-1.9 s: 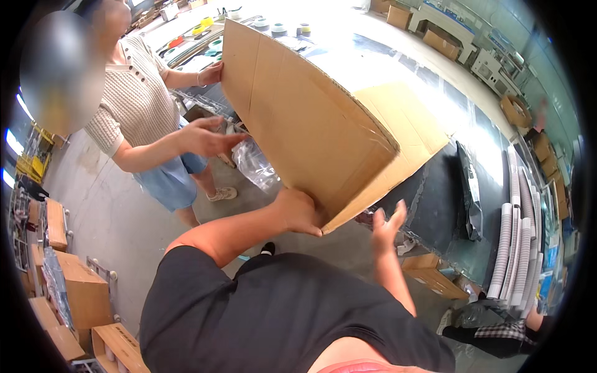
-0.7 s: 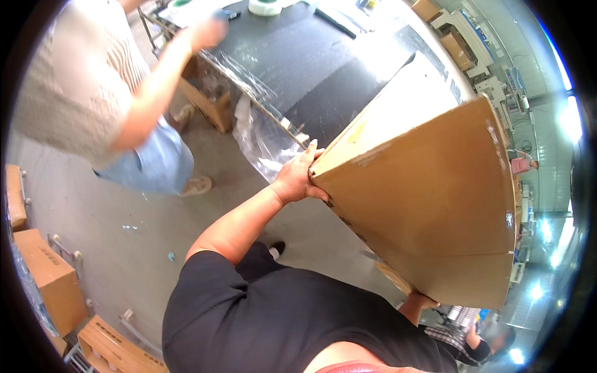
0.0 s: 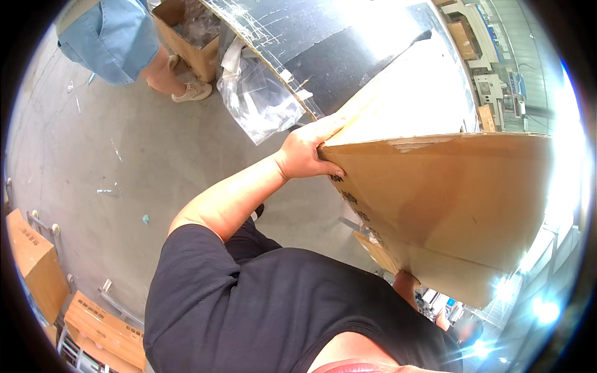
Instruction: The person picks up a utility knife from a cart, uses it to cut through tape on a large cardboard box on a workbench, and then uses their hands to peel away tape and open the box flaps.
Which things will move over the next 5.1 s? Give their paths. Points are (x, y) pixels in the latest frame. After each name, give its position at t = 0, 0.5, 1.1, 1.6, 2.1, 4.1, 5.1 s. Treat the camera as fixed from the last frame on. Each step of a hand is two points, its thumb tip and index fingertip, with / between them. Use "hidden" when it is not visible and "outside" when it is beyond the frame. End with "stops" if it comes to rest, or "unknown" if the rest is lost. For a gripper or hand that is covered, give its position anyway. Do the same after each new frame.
large flat cardboard box: (434, 173) (438, 180) (423, 161) (434, 169) (438, 171) (443, 153) (436, 146)
left hand: (339, 176)/(344, 121) (344, 177)/(350, 127) (335, 190)/(339, 143) (332, 184)/(345, 149) (336, 183)/(345, 153) (341, 149)/(356, 122) (237, 59)/(258, 50)
right hand: (407, 259)/(406, 256) (382, 253)/(389, 248) (383, 233)/(390, 231) (349, 214)/(354, 207) (363, 220)/(361, 217) (371, 200)/(365, 198) (336, 167)/(332, 166)

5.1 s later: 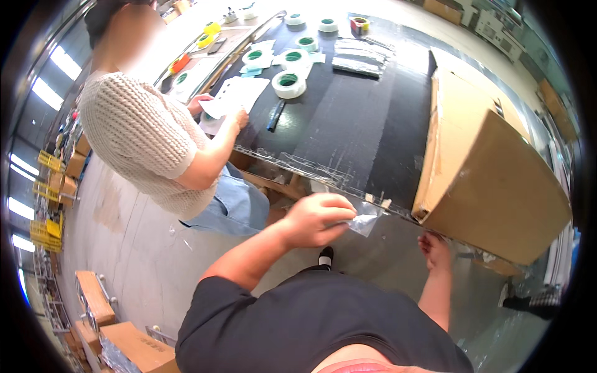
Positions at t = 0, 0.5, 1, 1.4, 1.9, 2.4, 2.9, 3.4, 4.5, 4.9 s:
black utility knife: hidden hidden hidden hidden hidden hidden hidden hidden (229, 114) (176, 90)
right hand: (428, 233)/(425, 233) (375, 249)/(372, 250) (284, 267)/(285, 264) (232, 258)/(236, 254) (211, 218)/(214, 217) (167, 165)/(173, 164) (175, 143)/(181, 142) (194, 124)/(198, 126) (229, 113)/(230, 113) (174, 90)/(177, 90)

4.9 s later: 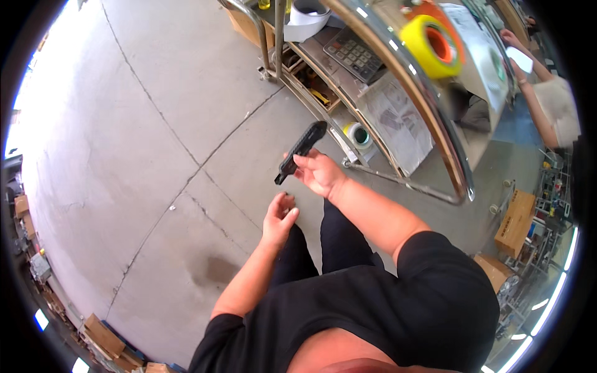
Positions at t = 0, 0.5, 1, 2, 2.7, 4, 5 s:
large flat cardboard box: (507, 6) (507, 6) (507, 6) (507, 6) (507, 6) (497, 21) hidden
black utility knife: (301, 152) (453, 284) (505, 270) (540, 174) (540, 91) (534, 52) (529, 63)
left hand: (295, 212)/(285, 195) (458, 285)/(465, 269) (514, 269)/(508, 271) (538, 135)/(535, 119) (518, 49)/(515, 34) (526, 55)/(526, 45) unknown
right hand: (296, 156)/(295, 150) (461, 291)/(458, 268) (497, 277)/(495, 274) (539, 176)/(538, 175) (539, 90)/(538, 89) (533, 50)/(531, 50) (527, 68)/(531, 62)

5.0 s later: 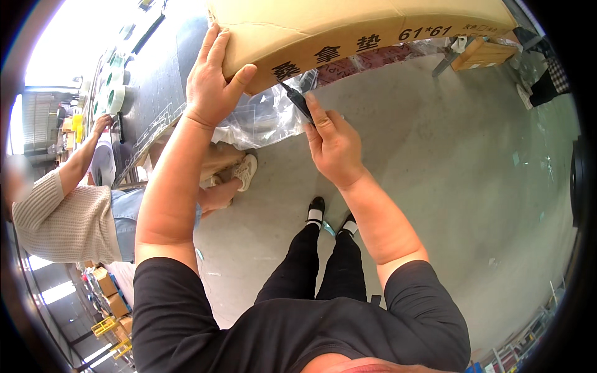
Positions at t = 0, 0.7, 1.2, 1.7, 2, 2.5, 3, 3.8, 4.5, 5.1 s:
large flat cardboard box: hidden (347, 33) (347, 33) (350, 32) (351, 25) (349, 23) (362, 28) (369, 2) (357, 3) (349, 4)
black utility knife: (300, 103) (307, 119) (311, 88) (341, 76) (315, 76) (319, 73) (368, 57) (432, 46) (497, 45) (519, 48)
right hand: (307, 128)/(306, 96) (315, 137)/(312, 112) (340, 106)/(306, 87) (367, 95)/(329, 76) (339, 96)/(309, 79) (347, 89)/(308, 75) (391, 74)/(362, 61) (449, 64)/(430, 48) (508, 60)/(497, 44) (530, 66)/(522, 52)

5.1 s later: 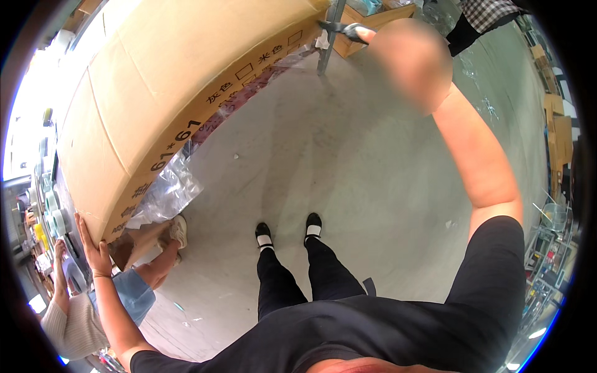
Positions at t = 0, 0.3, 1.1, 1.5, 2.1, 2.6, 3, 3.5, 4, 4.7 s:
large flat cardboard box: (163, 89) (158, 77) (157, 79) (146, 80) (153, 76) (152, 78) (151, 80) (149, 78) (147, 88) (145, 103)
black utility knife: (353, 33) (348, 58) (319, 63) (313, 106) (296, 84) (295, 95) (270, 109) (273, 122) (236, 140) (240, 170)
right hand: (383, 47)/(356, 37) (363, 83)/(363, 56) (326, 91)/(328, 72) (315, 123)/(323, 98) (296, 104)/(302, 79) (296, 114)/(299, 93) (277, 129)/(276, 103) (280, 140)/(279, 119) (245, 155)/(239, 133) (246, 183)/(239, 162)

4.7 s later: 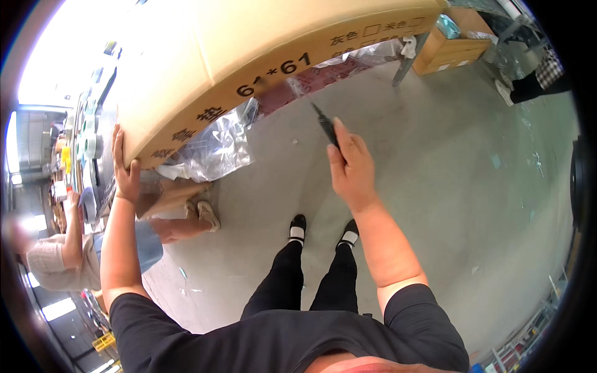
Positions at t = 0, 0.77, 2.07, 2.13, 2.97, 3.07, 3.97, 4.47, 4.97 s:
large flat cardboard box: (238, 42) hidden (239, 68) (237, 67) (236, 75) (234, 76) (217, 69) (207, 65) (187, 42)
black utility knife: (329, 131) (295, 109) (272, 133) (274, 144) (230, 142) (243, 148) (202, 158) (263, 218) (93, 140)
right hand: (329, 149)/(334, 121) (298, 131)/(300, 101) (276, 151)/(273, 127) (279, 161)/(276, 138) (238, 162)/(231, 137) (250, 166)/(244, 144) (212, 173)/(200, 154) (268, 233)/(261, 208) (103, 145)/(105, 138)

